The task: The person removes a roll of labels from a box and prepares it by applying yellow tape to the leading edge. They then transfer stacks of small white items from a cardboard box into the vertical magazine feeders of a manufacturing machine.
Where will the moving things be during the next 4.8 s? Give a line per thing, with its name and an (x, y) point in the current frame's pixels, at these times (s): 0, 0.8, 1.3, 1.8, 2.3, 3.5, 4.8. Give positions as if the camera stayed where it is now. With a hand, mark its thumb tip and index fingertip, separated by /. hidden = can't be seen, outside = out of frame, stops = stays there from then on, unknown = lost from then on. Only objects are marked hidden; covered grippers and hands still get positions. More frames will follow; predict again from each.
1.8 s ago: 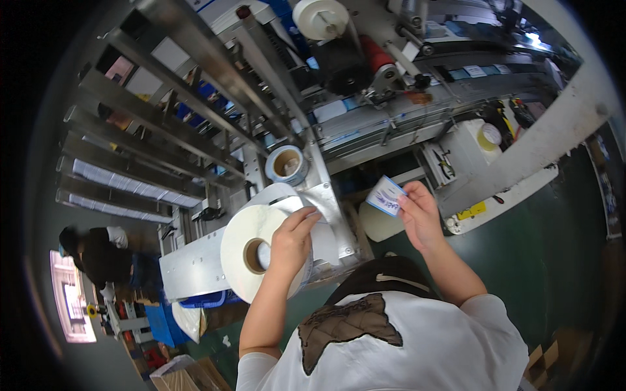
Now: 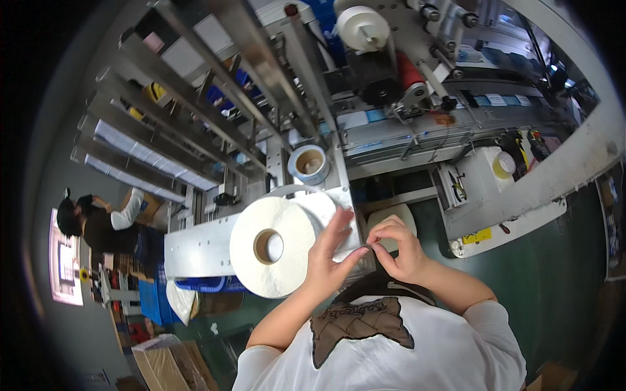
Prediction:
blue and white label piece: (368, 245) (324, 266) (257, 299) hidden hidden hidden hidden
left hand: (364, 251)/(342, 209) (327, 276)/(316, 260) (253, 304)/(253, 303) (285, 266)/(294, 261) (270, 284)/(275, 281) (309, 224)/(310, 215) (313, 240)/(313, 233)
right hand: (374, 248)/(375, 236) (329, 273)/(322, 256) (357, 243)/(355, 218) (364, 235)/(358, 221) (367, 234)/(353, 225) (325, 224)/(322, 212) (327, 233)/(325, 228)

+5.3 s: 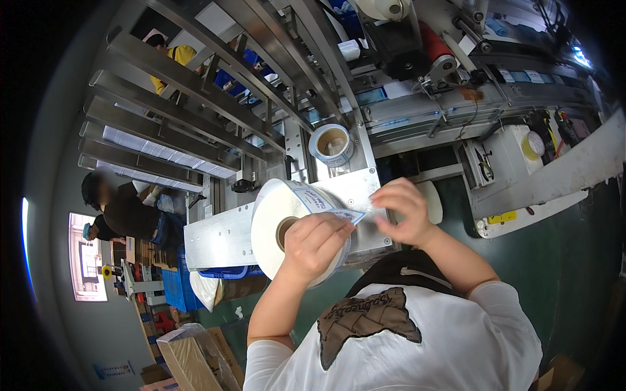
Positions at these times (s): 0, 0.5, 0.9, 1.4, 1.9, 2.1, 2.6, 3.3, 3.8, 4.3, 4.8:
white backing paper scrap: hidden hidden hidden hidden hidden (394, 202) (396, 200) (394, 195) (431, 194) hidden hidden
left hand: (346, 231)/(346, 230) (353, 228)/(357, 224) (296, 222)/(296, 213) (340, 195)/(345, 190) (344, 194)/(345, 190) (354, 200)/(357, 186) (380, 180)/(377, 180) (380, 169)/(378, 172) (382, 171)/(378, 174) (353, 215)/(353, 192) (267, 278)/(279, 270)
right hand: (380, 211)/(381, 207) (366, 224)/(367, 220) (379, 210)/(378, 206) (378, 205)/(379, 172) (386, 189)/(378, 177) (390, 183)/(385, 182) (388, 186)/(386, 184) (392, 177)/(391, 176) (431, 192)/(426, 186) (407, 179)/(408, 176) (367, 221)/(358, 204)

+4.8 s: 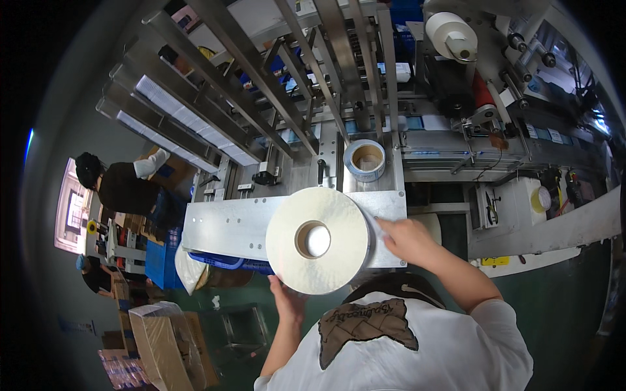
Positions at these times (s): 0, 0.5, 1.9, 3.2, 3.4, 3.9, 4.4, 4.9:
yellow tape roll: (541, 199) (541, 199) (335, 318) (343, 335) (346, 335) (348, 335) (348, 332) (347, 329)
left hand: (271, 275)/(281, 268) (303, 272)/(298, 259) (325, 333)/(323, 325) (338, 348)/(331, 346) (340, 349)/(334, 346) (339, 351)/(336, 348) (339, 347)/(336, 344) (338, 343)/(332, 342)
right hand: (387, 240)/(380, 222) (378, 257)/(373, 234) (338, 315)/(334, 309) (349, 326)/(345, 325) (351, 325)/(346, 324) stops

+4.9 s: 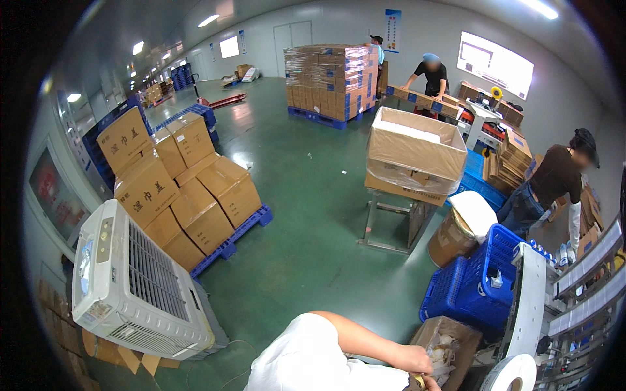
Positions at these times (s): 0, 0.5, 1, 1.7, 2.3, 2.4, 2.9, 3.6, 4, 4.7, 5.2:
yellow tape roll: (417, 381) (419, 383) (435, 379) outside outside outside outside outside hidden hidden hidden
left hand: (418, 376)/(420, 371) (426, 374)/(426, 370) (422, 368)/(430, 366) (429, 376)/(428, 372) outside outside outside outside outside outside outside
right hand: (414, 385)/(418, 378) (416, 383)/(418, 379) (425, 382)/(432, 373) outside/(432, 382) outside outside outside outside outside unknown

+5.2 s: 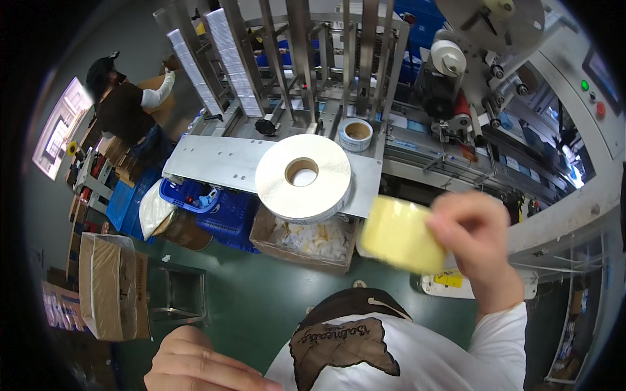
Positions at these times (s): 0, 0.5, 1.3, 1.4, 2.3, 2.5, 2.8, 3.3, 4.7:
yellow tape roll: (406, 235) (391, 214) (488, 209) (494, 209) (502, 215) stops
strip of clear tape: hidden (309, 154) hidden hidden (377, 187) (344, 170) (352, 176) (395, 197) (397, 190)
left hand: outside (327, 210)/(303, 159) (368, 237)/(352, 198) (369, 233)/(355, 197) (357, 192)/(357, 188) (333, 175)/(334, 173) (333, 171)/(336, 169) (336, 187)/(354, 171) (380, 172)/(383, 167)
right hand: (431, 233)/(427, 220) (404, 197)/(404, 196) (487, 209)/(495, 197) (488, 211)/(497, 200) (396, 188)/(395, 181) (400, 174)/(397, 165) (369, 174)/(373, 166) (408, 200)/(415, 202) (408, 201)/(414, 201)

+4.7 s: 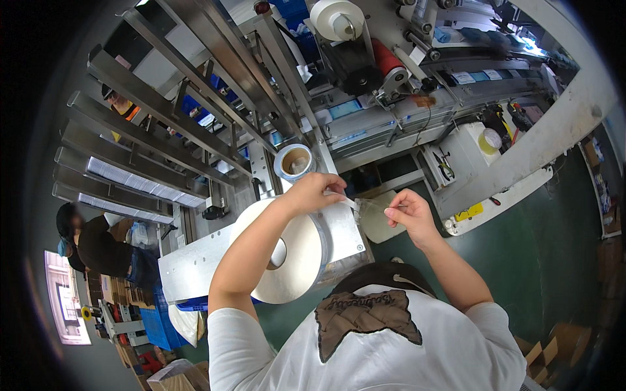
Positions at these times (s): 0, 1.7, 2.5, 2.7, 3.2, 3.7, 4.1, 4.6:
strip of clear tape: (371, 207) (363, 191) (366, 191) (367, 192) (364, 202) hidden hidden hidden
left hand: (342, 197)/(342, 186) (339, 186)/(339, 186) (348, 199)/(348, 192) (344, 200)/(347, 195) (345, 202)/(344, 200) (323, 274)/(330, 257) (282, 356)/(280, 347) (265, 381)/(261, 376)

